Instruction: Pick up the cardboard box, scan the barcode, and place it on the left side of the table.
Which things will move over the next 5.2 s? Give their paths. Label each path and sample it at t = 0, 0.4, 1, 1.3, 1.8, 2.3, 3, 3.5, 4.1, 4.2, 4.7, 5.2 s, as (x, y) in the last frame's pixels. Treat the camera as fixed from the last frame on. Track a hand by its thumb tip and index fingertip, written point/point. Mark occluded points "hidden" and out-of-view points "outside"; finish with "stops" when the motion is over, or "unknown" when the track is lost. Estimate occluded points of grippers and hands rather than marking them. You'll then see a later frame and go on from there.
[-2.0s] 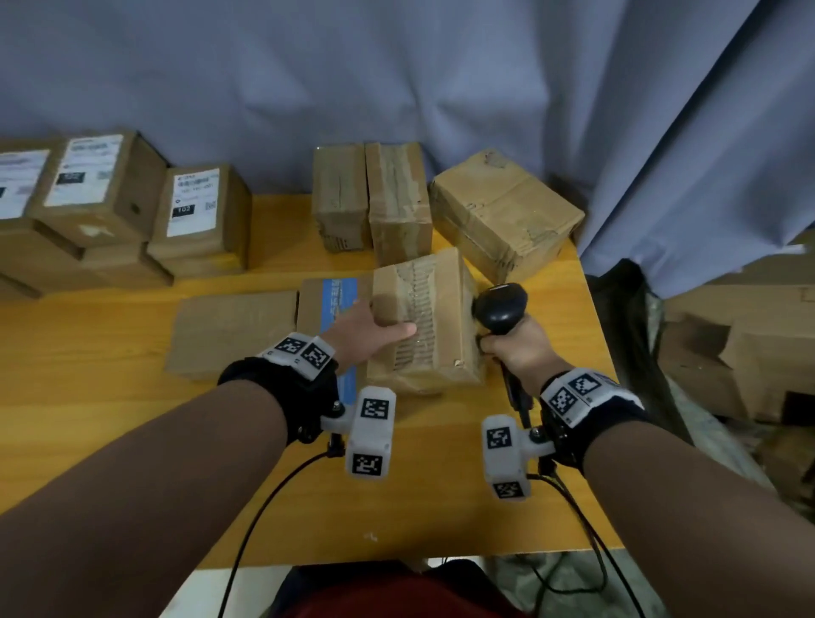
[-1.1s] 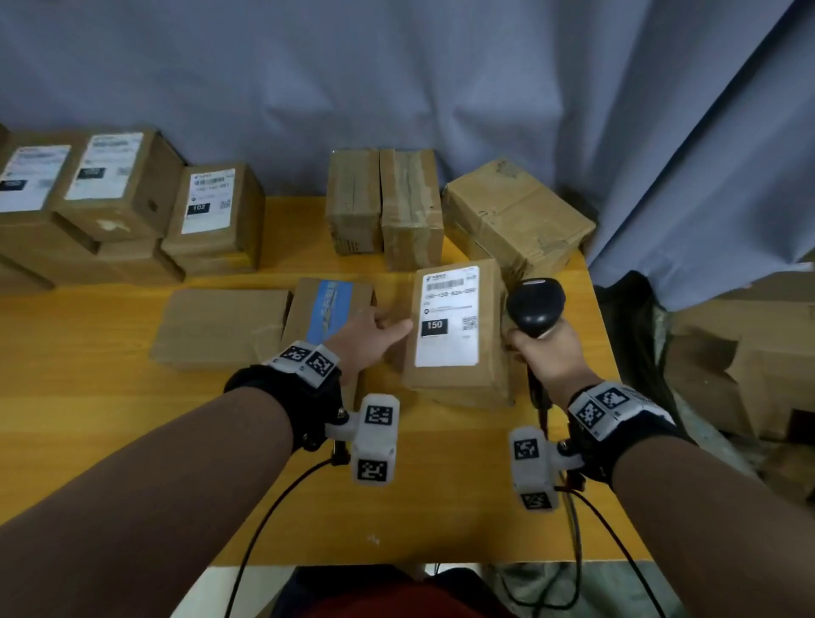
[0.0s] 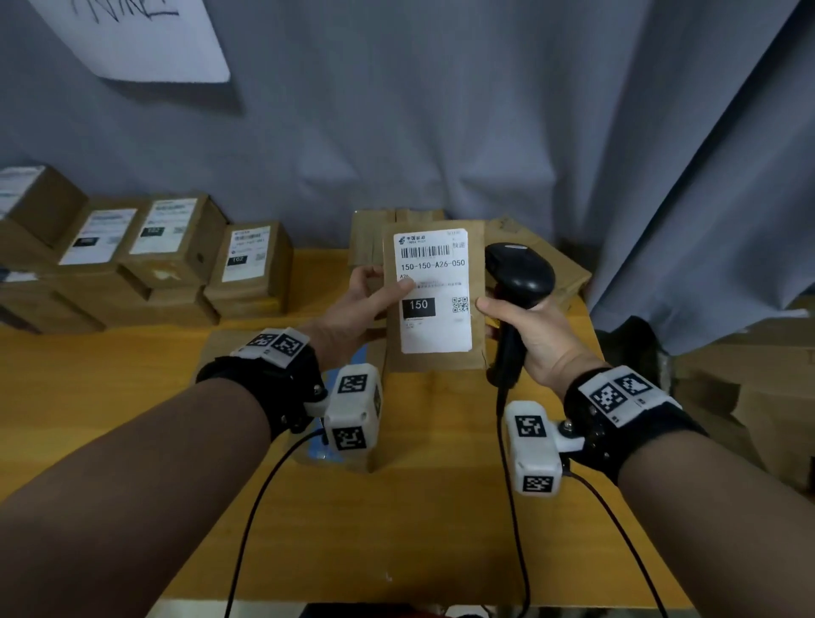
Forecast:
black barcode scanner: (517, 291) (520, 293) (450, 194) (421, 189) (424, 200) (426, 218) (425, 225) (427, 198) (342, 248) (295, 259) (70, 210) (58, 151)
large cardboard box labeled 150: (436, 296) (439, 287) (375, 265) (360, 243) (352, 248) (364, 250) (371, 258) (365, 256) (282, 287) (248, 279) (72, 226) (71, 188)
left hand: (412, 286)/(395, 271) (412, 288)/(388, 260) (353, 266)/(308, 257) (331, 243)/(287, 235) (329, 251)/(288, 239) (340, 254)/(302, 241) (349, 267)/(309, 242) (348, 267)/(303, 244) (212, 274)/(225, 286) (165, 264)/(193, 280) outside outside
right hand: (475, 304)/(479, 283) (478, 303)/(481, 287) (412, 204)/(426, 223) (384, 201)/(400, 225) (391, 220)/(400, 242) (399, 243)/(403, 260) (399, 254)/(403, 267) (401, 225)/(409, 238) (308, 246)/(316, 259) (253, 257)/(270, 267) (2, 203)/(62, 226) outside/(48, 153)

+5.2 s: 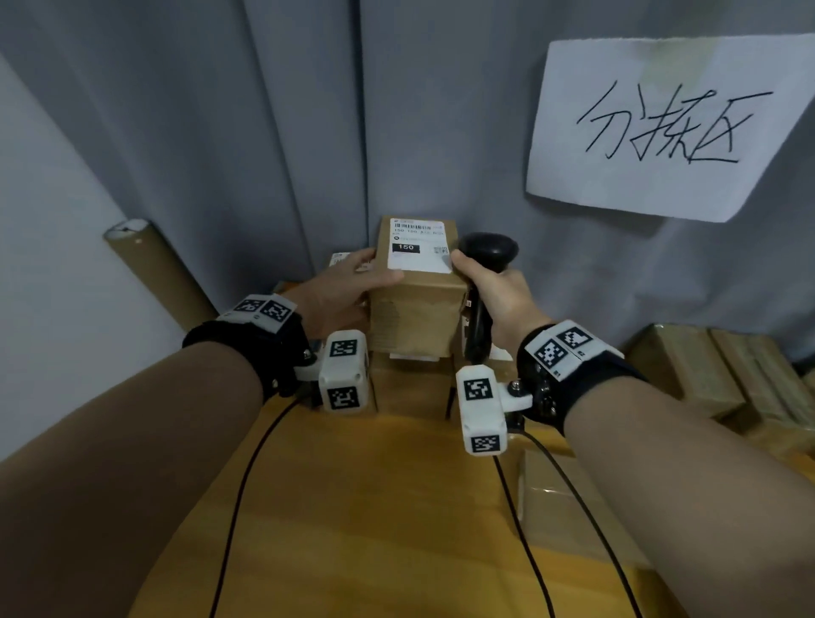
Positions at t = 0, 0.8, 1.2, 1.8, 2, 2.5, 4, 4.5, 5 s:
black barcode scanner: (485, 265) (562, 308) outside outside outside outside outside outside outside
large cardboard box labeled 150: (418, 283) (416, 300) (404, 290) stops
long cardboard box with blue tape: (724, 590) (724, 590) (724, 590) (727, 571) (755, 576) outside outside outside outside
left hand: (403, 278)/(395, 258) (462, 293)/(453, 260) (649, 410)/(632, 385) (701, 582)/(688, 593) (741, 582)/(708, 572) outside/(801, 408) outside outside outside
right hand: (443, 254)/(454, 261) (530, 317)/(531, 316) (770, 453)/(792, 460) (793, 585)/(794, 584) outside/(813, 586) outside outside outside outside

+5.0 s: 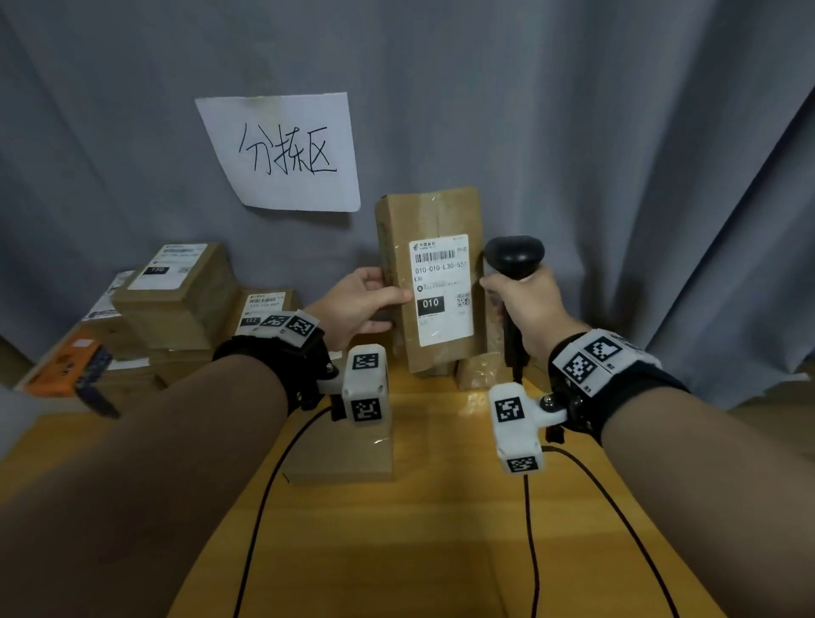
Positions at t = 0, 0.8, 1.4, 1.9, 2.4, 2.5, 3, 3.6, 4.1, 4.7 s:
black barcode scanner: (513, 269) (491, 268) (479, 290) (494, 285) (443, 362) (419, 362) (254, 280) (189, 257) (209, 264) (196, 272)
long cardboard box with blue tape: (434, 279) (404, 282) (407, 287) (415, 308) (379, 388) (356, 392) (166, 300) (39, 286) (75, 289) (73, 286)
left hand: (412, 296)/(400, 278) (396, 296)/(388, 289) (399, 299)/(391, 297) (394, 307)/(392, 321) (339, 383)/(348, 389) (323, 394)/(323, 389) (139, 313)/(151, 306) (8, 286)/(36, 288) (43, 289)/(67, 290) (27, 278)/(50, 290)
right hand: (481, 278)/(497, 271) (474, 289)/(474, 293) (462, 312)/(462, 318) (473, 304)/(479, 312) (406, 379)/(405, 369) (379, 378)/(382, 369) (205, 283)/(217, 281) (149, 267)/(176, 254) (183, 289)/(199, 265) (167, 289)/(180, 270)

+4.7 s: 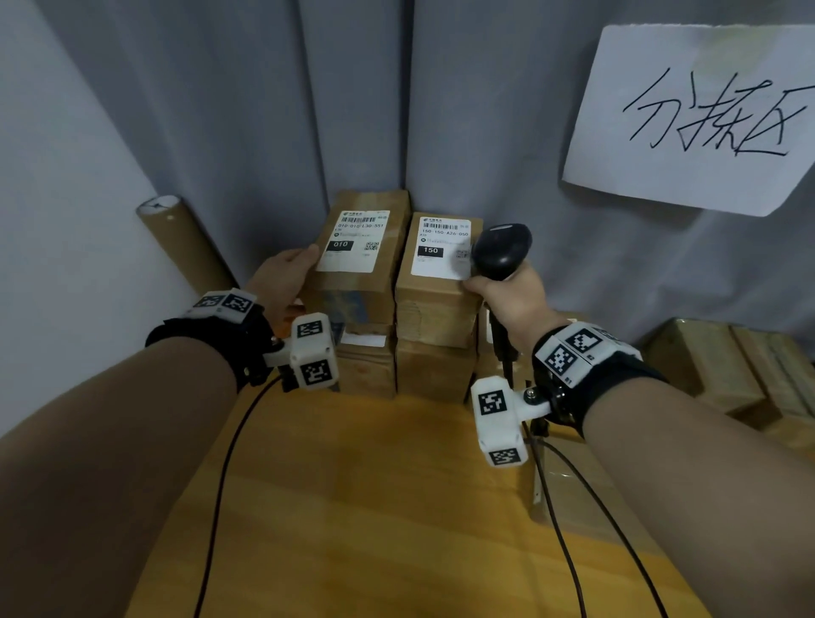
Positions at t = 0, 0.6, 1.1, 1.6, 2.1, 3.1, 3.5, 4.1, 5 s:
black barcode scanner: (500, 264) (580, 275) outside outside (714, 486) outside outside outside outside
flat cardboard box: (588, 492) (588, 492) (588, 492) (588, 492) (610, 488) (809, 405) outside outside outside
left hand: (316, 243)/(322, 255) (325, 222)/(331, 239) (583, 333)/(578, 329) (604, 487)/(542, 464) (585, 508)/(544, 482) outside/(800, 421) (772, 415)/(754, 405) outside outside
right hand: (462, 280)/(477, 257) (537, 294)/(552, 275) (768, 403)/(771, 400) (788, 515)/(790, 509) (686, 498)/(685, 486) outside outside outside outside

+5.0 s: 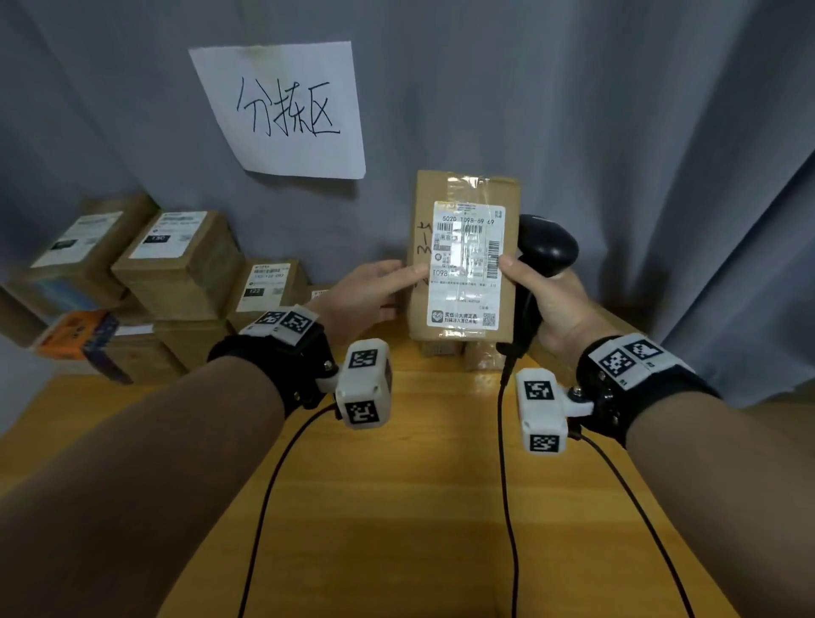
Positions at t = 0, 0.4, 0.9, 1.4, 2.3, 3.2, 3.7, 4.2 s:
black barcode scanner: (541, 257) (530, 264) (509, 249) (496, 256) (490, 279) (477, 299) (390, 345) (368, 291)
flat cardboard box: (465, 257) (451, 272) (410, 288) (417, 261) (417, 282) (392, 319) (331, 349) (331, 299)
left hand: (424, 268)/(435, 271) (430, 296)/(420, 286) (399, 307)/(395, 306) (407, 282)/(402, 280) (409, 301)/(394, 299) (389, 333)/(376, 337) (298, 349)/(305, 353) (270, 329)/(272, 302)
right hand: (494, 263)/(496, 252) (480, 276)/(483, 265) (478, 265)/(493, 274) (476, 280)/(480, 288) (470, 304)/(471, 305) (458, 322)/(459, 325) (353, 358)/(358, 351) (336, 301)/(358, 290)

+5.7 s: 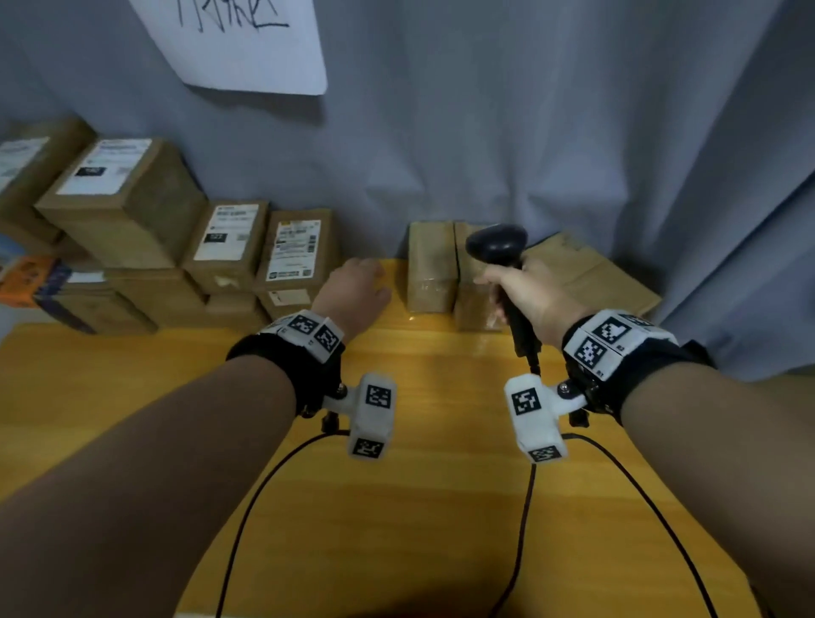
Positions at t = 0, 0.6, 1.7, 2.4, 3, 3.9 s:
black barcode scanner: (499, 257) (529, 250) (525, 247) (603, 235) (579, 258) (549, 141)
small taped cardboard box: (432, 265) (432, 265) (418, 253) (488, 241) (469, 269) (443, 210)
left hand: (386, 287)/(378, 272) (435, 284)/(421, 263) (412, 282)/(379, 273) (463, 240)/(445, 232) (446, 276)/(444, 256) (428, 226)/(421, 213)
right hand: (475, 278)/(485, 279) (511, 268)/(518, 272) (486, 255)/(492, 260) (539, 260)/(532, 239) (518, 279)/(515, 263) (500, 162)/(506, 186)

